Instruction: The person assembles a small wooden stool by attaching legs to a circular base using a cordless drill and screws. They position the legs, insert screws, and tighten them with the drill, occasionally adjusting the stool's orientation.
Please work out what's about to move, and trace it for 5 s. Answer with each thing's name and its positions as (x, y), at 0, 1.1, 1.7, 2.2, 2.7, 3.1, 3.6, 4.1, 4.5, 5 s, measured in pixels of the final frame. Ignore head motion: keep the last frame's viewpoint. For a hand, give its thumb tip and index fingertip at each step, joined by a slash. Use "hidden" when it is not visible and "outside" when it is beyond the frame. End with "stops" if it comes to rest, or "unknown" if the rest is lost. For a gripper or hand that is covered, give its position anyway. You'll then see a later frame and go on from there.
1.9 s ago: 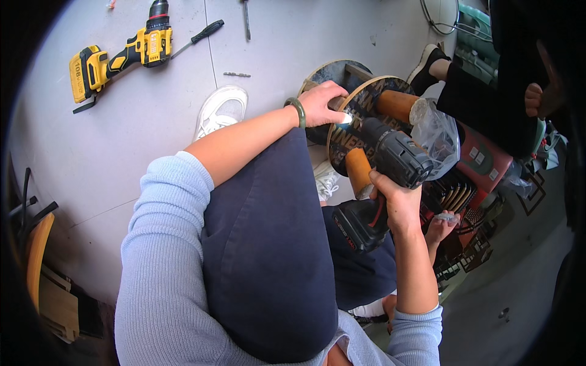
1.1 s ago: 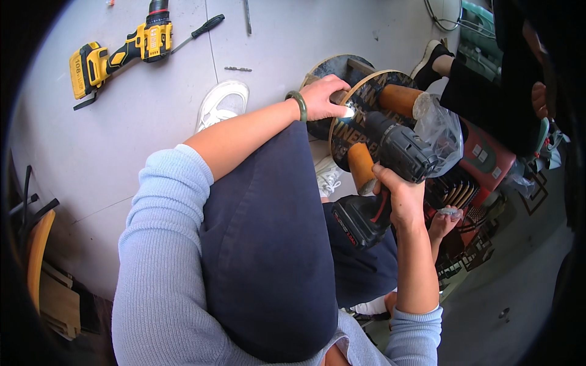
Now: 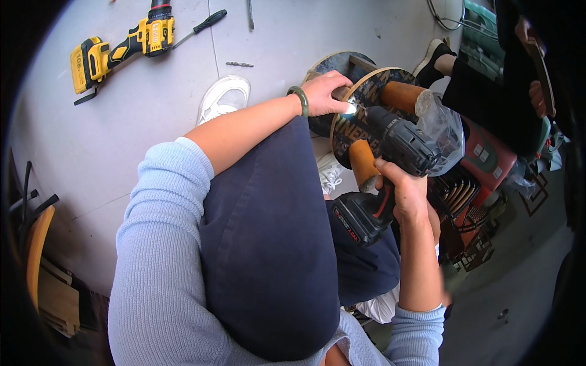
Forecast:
left hand: (349, 109)/(352, 86) (350, 109)/(352, 85) (350, 110)/(352, 85) (347, 109)/(350, 85) (349, 109)/(351, 85) (351, 109)/(352, 86) (351, 114)/(353, 90) (340, 104)/(353, 104) (351, 122)/(353, 96) (350, 116)/(355, 91)
right hand: (379, 163)/(383, 154) (379, 161)/(383, 151) (379, 162)/(381, 153) (378, 161)/(381, 154) (374, 159)/(377, 151) (373, 156)/(374, 150) (381, 145)/(390, 139) (376, 151)/(380, 145) stops

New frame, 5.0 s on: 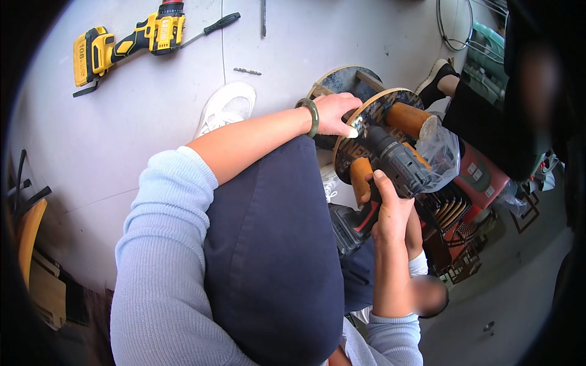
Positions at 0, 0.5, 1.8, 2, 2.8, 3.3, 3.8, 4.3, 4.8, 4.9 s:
black cordless drill: (390, 178) (391, 179) (308, 192) (296, 192) (286, 186) stops
small clear bag of screws: hidden hidden hidden (411, 196) (411, 196) (412, 202) (384, 294) (350, 302) (337, 293) (333, 289)
left hand: (353, 134)/(361, 109) (353, 134)/(361, 109) (351, 133)/(357, 108) (349, 132)/(355, 107) (342, 125)/(354, 102) (331, 114)/(339, 84) (400, 287)/(392, 274) (366, 293)/(363, 285) (359, 285)/(357, 275) (356, 278)/(352, 270)
right hand: (377, 172)/(380, 169) (379, 174)/(381, 172) (290, 199)/(303, 190) (288, 200)/(299, 188) (380, 218)/(382, 213) (415, 197)/(412, 198) (393, 292)/(390, 286) (374, 296)/(373, 291) (358, 283)/(358, 277) (355, 278)/(356, 271)

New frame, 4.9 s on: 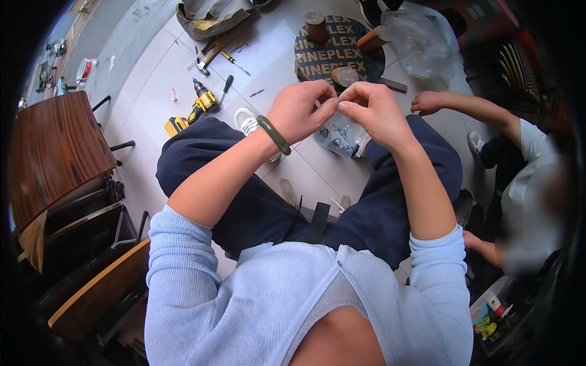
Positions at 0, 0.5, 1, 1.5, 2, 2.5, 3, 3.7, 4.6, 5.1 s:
small clear bag of screws: (339, 134) (317, 125) (324, 99) (331, 84) (310, 100) (298, 98) (256, 71) (252, 85) (247, 83) (247, 83)
silver screw: hidden hidden hidden hidden hidden (272, 82) hidden hidden (305, 56) (296, 54)
left hand: (332, 101)/(329, 101) (309, 92)/(311, 99) (280, 60)/(274, 67) (318, 93)/(323, 90) (308, 99)/(303, 90) (289, 79)/(291, 85) (248, 63)/(252, 64) (244, 88)/(239, 83) (309, 66)/(323, 67) (312, 63)/(325, 62)
right hand: (341, 107)/(342, 104) (321, 104)/(325, 102) (343, 92)/(345, 92) (355, 71)/(349, 71) (331, 84)/(314, 89) (322, 81)/(311, 84) (276, 56)/(269, 60) (257, 72)/(260, 75) (318, 57)/(317, 51) (311, 54)/(308, 46)

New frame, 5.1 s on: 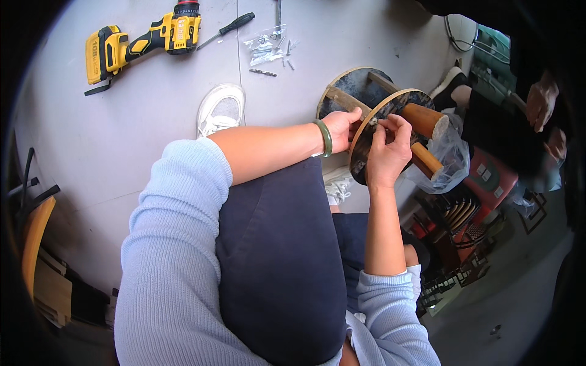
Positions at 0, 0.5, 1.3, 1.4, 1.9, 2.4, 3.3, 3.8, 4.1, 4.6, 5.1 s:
small round wooden stool: (383, 126) (383, 127) (382, 126) (382, 126) (383, 124) (384, 123) (394, 130) (394, 130) (394, 130) (384, 129) (384, 129)
yellow cordless drill: (154, 39) (154, 39) (154, 39) (154, 39) (154, 39) (154, 39) (155, 37) (380, 162) (405, 225) (400, 212) (397, 206)
left hand: (360, 107)/(370, 119) (361, 108)/(371, 118) (361, 107)/(369, 120) (361, 107)/(369, 120) (361, 108)/(369, 120) (361, 110)/(371, 122) (163, 52)/(166, 21) (344, 211)/(377, 183) (355, 210)/(382, 198) (360, 105)/(369, 120) (361, 107)/(371, 115)
right hand: (382, 126)/(391, 117) (380, 126)/(388, 120) (379, 126)/(382, 125) (378, 124)/(381, 127) (378, 122)/(382, 129) (376, 123)/(382, 130) (296, 156)/(304, 163) (336, 189)/(370, 150) (389, 227)/(402, 194) (390, 207)/(400, 190) (388, 199)/(398, 185)

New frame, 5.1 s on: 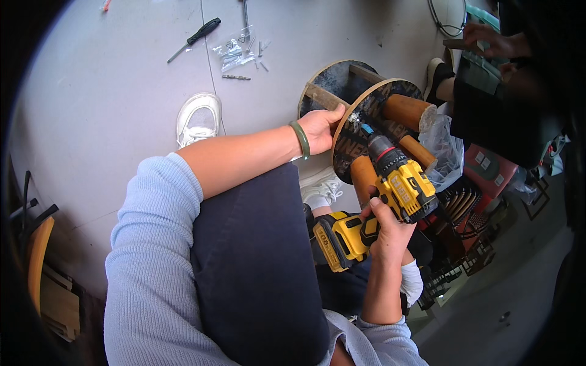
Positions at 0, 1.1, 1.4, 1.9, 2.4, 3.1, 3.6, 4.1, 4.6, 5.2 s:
yellow cordless drill: (384, 207) (400, 196) (398, 195) (404, 190) (403, 190) (408, 177) (417, 175) (412, 173) stops
right hand: (374, 200)/(385, 183) (389, 192)/(394, 175) (388, 192)/(392, 175) (387, 190)/(391, 175) (383, 191)/(389, 176) (395, 191)/(403, 163) (410, 180)/(413, 152) (400, 183)/(407, 159) (403, 179)/(408, 156) (404, 179)/(408, 154)

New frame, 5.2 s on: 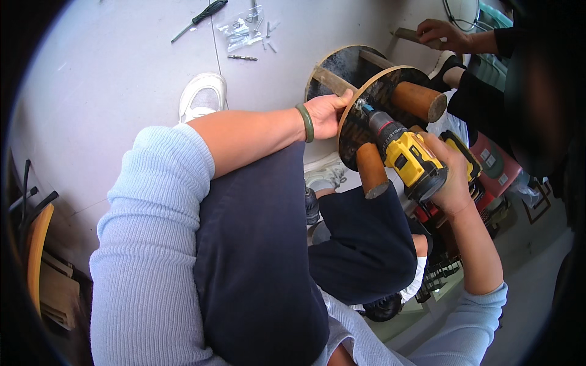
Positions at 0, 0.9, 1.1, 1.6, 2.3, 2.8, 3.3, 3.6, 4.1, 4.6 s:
yellow cordless drill: (419, 160) (417, 163) (420, 159) (414, 156) (411, 231) (422, 222) (423, 226) (418, 224) (420, 220) (422, 220)
left hand: (351, 89)/(363, 97) (348, 85)/(362, 97) (344, 82)/(358, 93) (341, 80)/(356, 91) (365, 108)/(340, 66) (344, 88)/(332, 85) (349, 96)/(337, 81) (344, 101)/(345, 85) (357, 111)/(362, 88) (342, 123)/(328, 121)
right hand: (411, 167)/(416, 142) (409, 167)/(414, 142) (411, 165)/(416, 139) (404, 163)/(411, 139) (396, 231)/(412, 206) (397, 224)/(414, 208) (408, 224)/(422, 198) (411, 221)/(419, 193) (411, 220)/(421, 190) (413, 218)/(424, 190)

